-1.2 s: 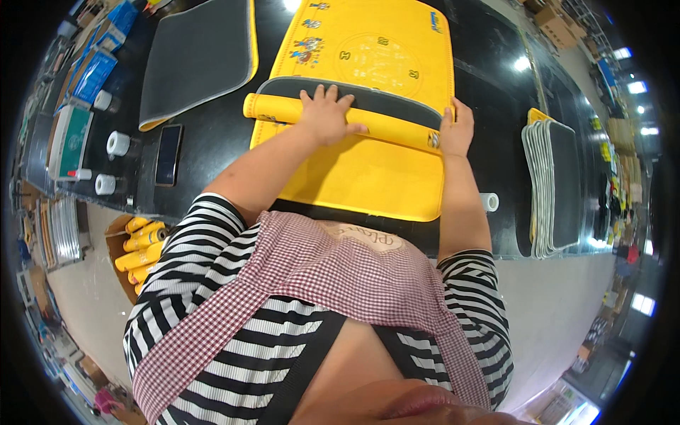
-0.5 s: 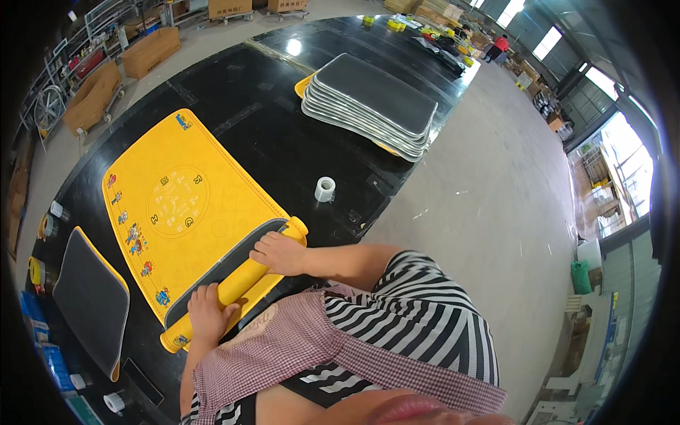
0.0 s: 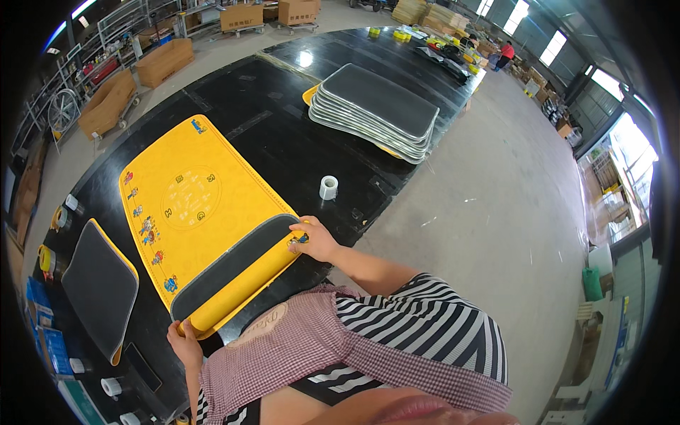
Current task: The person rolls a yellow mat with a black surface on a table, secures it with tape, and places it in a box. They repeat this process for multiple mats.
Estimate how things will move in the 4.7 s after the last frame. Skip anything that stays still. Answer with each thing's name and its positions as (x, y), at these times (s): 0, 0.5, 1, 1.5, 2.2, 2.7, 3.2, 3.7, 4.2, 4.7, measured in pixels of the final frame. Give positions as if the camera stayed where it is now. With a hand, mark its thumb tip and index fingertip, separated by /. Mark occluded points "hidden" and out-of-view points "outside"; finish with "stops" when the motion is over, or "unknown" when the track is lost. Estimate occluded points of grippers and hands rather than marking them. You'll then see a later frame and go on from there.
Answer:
yellow mat with black backing: (244, 280) (241, 274) (242, 268) (239, 277) (241, 289) (239, 287) (220, 259) (206, 233) (224, 260) (195, 218)
roll of clear wrapping tape: (328, 188) (328, 188) (332, 187) (256, 252) (248, 286) (249, 295) (235, 277) (194, 201) (241, 280) (184, 190)
left hand: (183, 322)/(178, 323) (245, 292)/(234, 264) (247, 283)/(233, 255) (256, 284)/(235, 258) (234, 252)/(234, 252) (224, 301)/(214, 286) (220, 272)/(205, 248) (204, 249)/(192, 228) (217, 271)/(207, 253) (204, 232)/(188, 211)
right hand: (291, 249)/(292, 229) (279, 237)/(284, 214) (333, 174)/(327, 166) (253, 239)/(253, 239) (243, 280)/(232, 240) (250, 285)/(227, 254) (233, 274)/(221, 264) (196, 202)/(196, 203) (239, 273)/(225, 262) (188, 195)/(184, 189)

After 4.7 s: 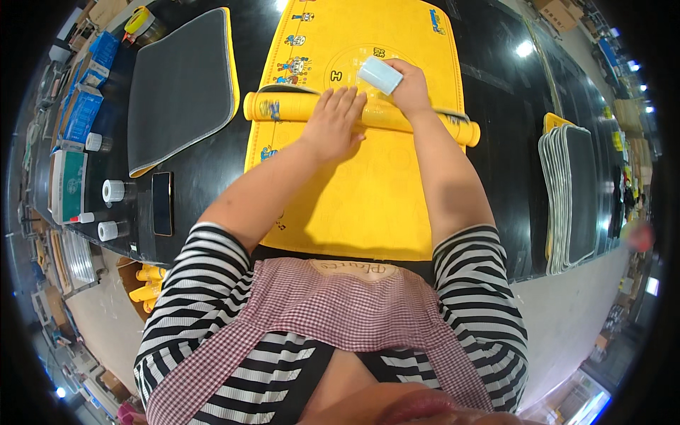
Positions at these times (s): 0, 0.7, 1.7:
yellow mat with black backing: (363, 112) (201, 182) hidden
roll of clear wrapping tape: (379, 74) (500, 240) (487, 217)
left hand: (359, 134)/(363, 98) (211, 213)/(186, 178) (153, 259)/(138, 258)
right hand: (376, 81)/(377, 70) (502, 229)/(499, 230) (485, 259)/(496, 237)

